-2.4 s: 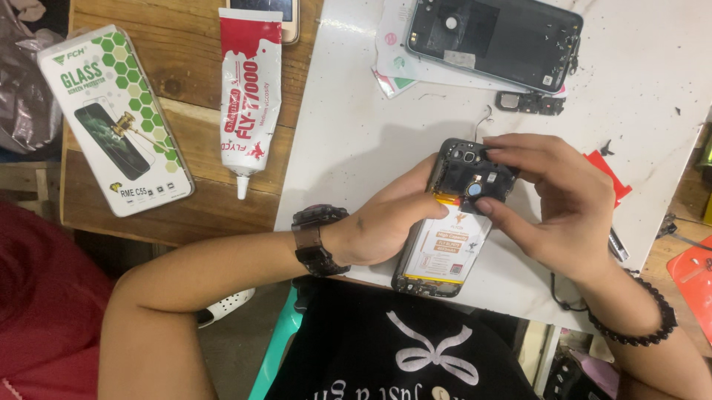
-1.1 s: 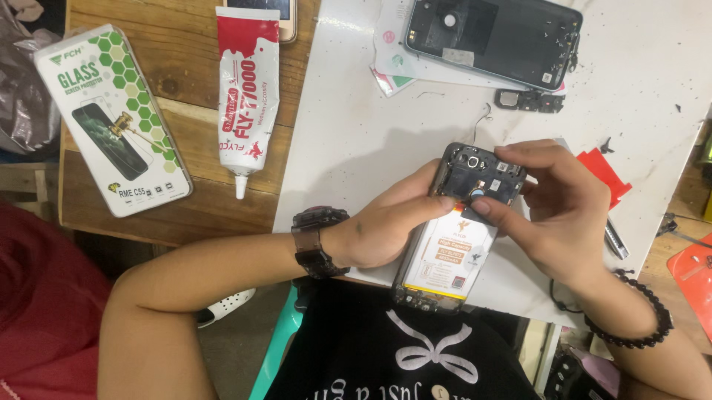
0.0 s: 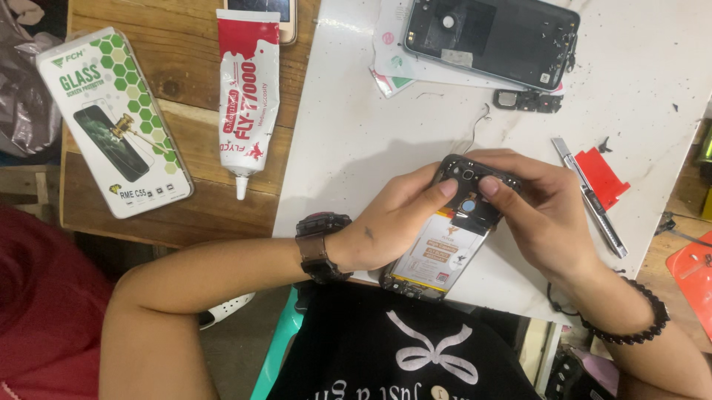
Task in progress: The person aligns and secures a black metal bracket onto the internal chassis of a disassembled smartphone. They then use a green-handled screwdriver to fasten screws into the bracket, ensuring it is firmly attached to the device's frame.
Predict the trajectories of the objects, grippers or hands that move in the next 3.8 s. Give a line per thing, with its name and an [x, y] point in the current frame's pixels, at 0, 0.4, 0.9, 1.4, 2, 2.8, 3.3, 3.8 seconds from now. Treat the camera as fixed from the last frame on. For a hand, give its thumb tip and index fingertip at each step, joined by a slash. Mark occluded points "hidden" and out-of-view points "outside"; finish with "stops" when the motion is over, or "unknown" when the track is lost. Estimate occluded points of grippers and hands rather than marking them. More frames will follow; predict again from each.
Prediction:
black motherboard cover bracket: [476, 192] [471, 192] [468, 177] [462, 193] [469, 193] [458, 188] [452, 182] [452, 185]
left hand: [450, 184]/[477, 179] [450, 186]/[471, 180] [442, 173]/[469, 172] [450, 184]/[469, 185] [455, 190]/[471, 190] [455, 195]/[461, 177] [448, 188]/[457, 172] [449, 192]/[457, 178]
right hand: [485, 185]/[468, 167] [479, 185]/[465, 164] [512, 180]/[494, 163] [497, 179]/[484, 183] [507, 200]/[494, 190] [475, 208]/[474, 182] [475, 206]/[467, 176] [481, 209]/[472, 181]

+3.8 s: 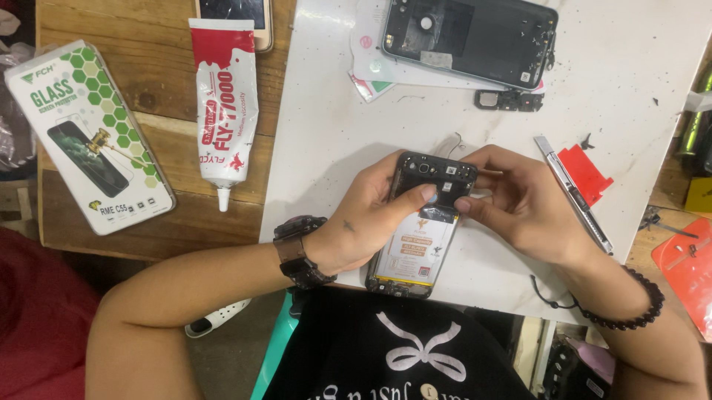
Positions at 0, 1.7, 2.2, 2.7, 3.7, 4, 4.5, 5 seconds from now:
opened smartphone chassis with white battery: [421, 226] [418, 231] [416, 238] [417, 243] [423, 244] [422, 240] [431, 231] [432, 227]
black motherboard cover bracket: [434, 186] [425, 189] [422, 196] [428, 205] [442, 207] [441, 203] [442, 193] [443, 188]
green-handled screwdriver: [692, 127] [692, 127] outside [657, 124] [504, 198] [499, 197] stops
left hand: [431, 193]/[438, 178] [439, 191]/[443, 175] [440, 194]/[455, 177] [436, 197]/[458, 181] [428, 184]/[462, 195] [429, 181]/[461, 188] [432, 193]/[454, 184] [433, 195]/[452, 187]
right hand: [464, 208]/[453, 180] outside [678, 146]/[699, 144] [681, 150]/[696, 142] [464, 221]/[475, 213] [462, 221]/[466, 208] [468, 198]/[471, 185] [461, 210]/[470, 177]

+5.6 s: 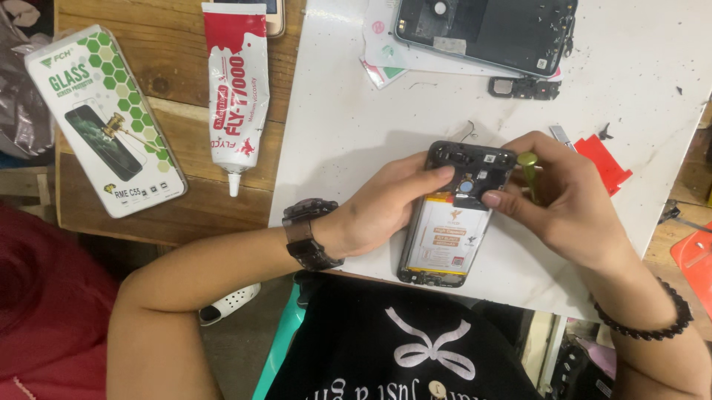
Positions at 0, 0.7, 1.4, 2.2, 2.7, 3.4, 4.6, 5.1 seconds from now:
opened smartphone chassis with white battery: [454, 214] [458, 209] [447, 214] [431, 227] stops
black motherboard cover bracket: [471, 174] [470, 165] [460, 175] [443, 179] [446, 179] [439, 188] [446, 187] [448, 177]
green-handled screwdriver: [531, 174] [531, 165] [532, 179] [501, 182] [499, 181] [492, 186] [487, 195] [518, 185]
left hand: [445, 172]/[468, 176] [439, 194]/[462, 146] [428, 200]/[453, 134] [419, 204]/[441, 158] [421, 194]/[436, 168] [421, 196]/[439, 169] [424, 189]/[439, 124] [424, 182]/[446, 99]
right hand: [489, 197]/[492, 168] [491, 190]/[494, 141] [485, 186]/[500, 157] [466, 191]/[472, 162] [466, 189]/[468, 160] [464, 193]/[460, 168] [463, 227]/[448, 182] [492, 216]/[468, 178]

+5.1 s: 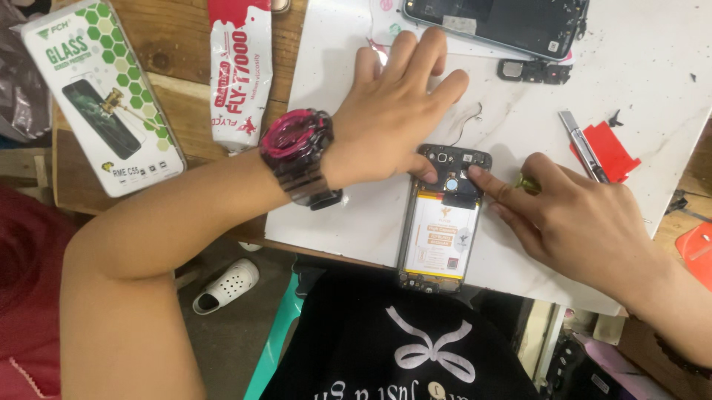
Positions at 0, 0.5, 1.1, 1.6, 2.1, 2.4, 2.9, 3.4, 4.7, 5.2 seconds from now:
opened smartphone chassis with white battery: [445, 219] [445, 219] [445, 219] [445, 219] [451, 220] [452, 218] [473, 205] [471, 196] stops
black motherboard cover bracket: [454, 174] [457, 176] [451, 177] [451, 173] [455, 172] [444, 170] [422, 176] [415, 184] hidden hidden
green-handled screwdriver: [526, 184] [539, 165] [519, 149] [536, 158] [487, 259] [506, 258] [646, 77] hidden [624, 215] [527, 280]
small black speaker bracket: [534, 72] [534, 72] [534, 72] [534, 72] [534, 72] [534, 72] [534, 72] [552, 99] [591, 191] [520, 221]
left hand: [429, 179]/[455, 93] [431, 191]/[451, 146] [426, 193]/[445, 160] [424, 183]/[492, 153] [423, 188]/[470, 168] [399, 206]/[458, 163] [414, 212]/[432, 141] [410, 228]/[421, 157] [470, 202]/[483, 186] [471, 208]/[487, 188]
right hand: [498, 215]/[474, 175] [503, 196]/[481, 176] [474, 194]/[480, 165] [472, 202]/[494, 176] [462, 297]/[442, 255] [488, 288]/[473, 259] [581, 122]/[596, 80] [570, 119]/[586, 97] [574, 213]/[587, 218] [518, 251]/[532, 269]

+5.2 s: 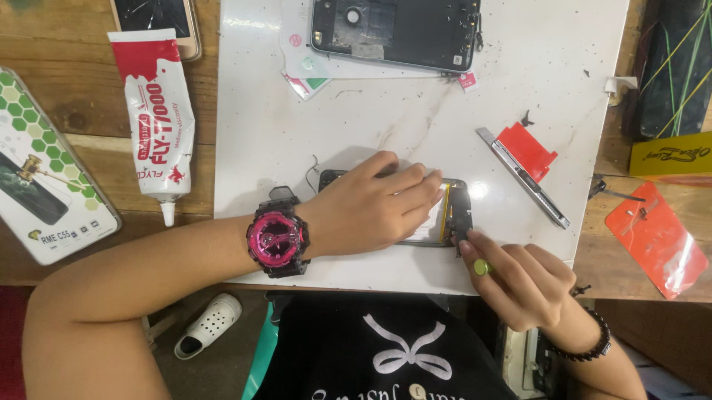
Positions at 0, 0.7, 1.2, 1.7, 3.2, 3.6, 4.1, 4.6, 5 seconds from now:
green-handled screwdriver: [482, 268] [476, 252] [477, 256] [476, 258] [465, 250] [462, 246] [497, 239] [503, 222] [493, 149]
small black speaker bracket: [459, 214] [457, 210] [459, 210] [460, 209] [451, 202] stops
left hand: [416, 209]/[427, 187] [420, 206]/[433, 186] [422, 204]/[433, 185] [419, 205]/[432, 185] [429, 210]/[445, 196] [427, 215]/[449, 205] [424, 235]/[445, 216] [419, 233]/[446, 201] [420, 234]/[438, 163]
right hand: [469, 241]/[485, 256] [455, 238]/[465, 235] [464, 236]/[473, 243] [471, 234]/[477, 246] [455, 246]/[448, 229] [451, 243]/[450, 233] [470, 239]/[460, 228] [457, 232]/[464, 217] [453, 235]/[463, 164]

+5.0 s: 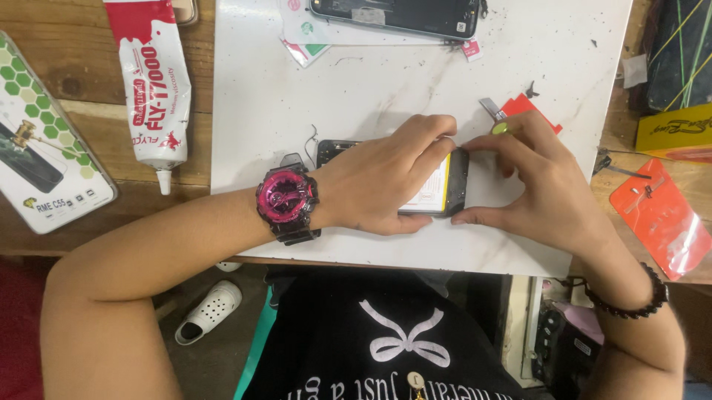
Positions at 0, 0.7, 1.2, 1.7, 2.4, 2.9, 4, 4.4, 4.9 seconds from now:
green-handled screwdriver: [502, 131] [491, 147] [524, 174] [484, 206] [507, 174] [504, 115] [512, 133] [513, 144] [500, 134]
small black speaker bracket: [457, 181] [459, 180] [472, 167] [468, 158] [462, 165] [461, 174] [464, 181] [462, 185] [458, 182]
left hand: [425, 218]/[445, 144] [427, 214]/[445, 146] [423, 216]/[441, 154] [424, 214]/[454, 151] [419, 217]/[449, 162] [421, 218]/[461, 160] [421, 219]/[443, 180] [421, 216]/[435, 186] [422, 215]/[446, 187]
right hand: [458, 220]/[470, 147] [460, 208]/[470, 154] [496, 169]/[493, 166] [470, 180]/[481, 186] [481, 169]/[492, 176] [464, 188]/[476, 136] [486, 158]/[482, 148] [489, 167]/[490, 162] [474, 168]/[480, 156]

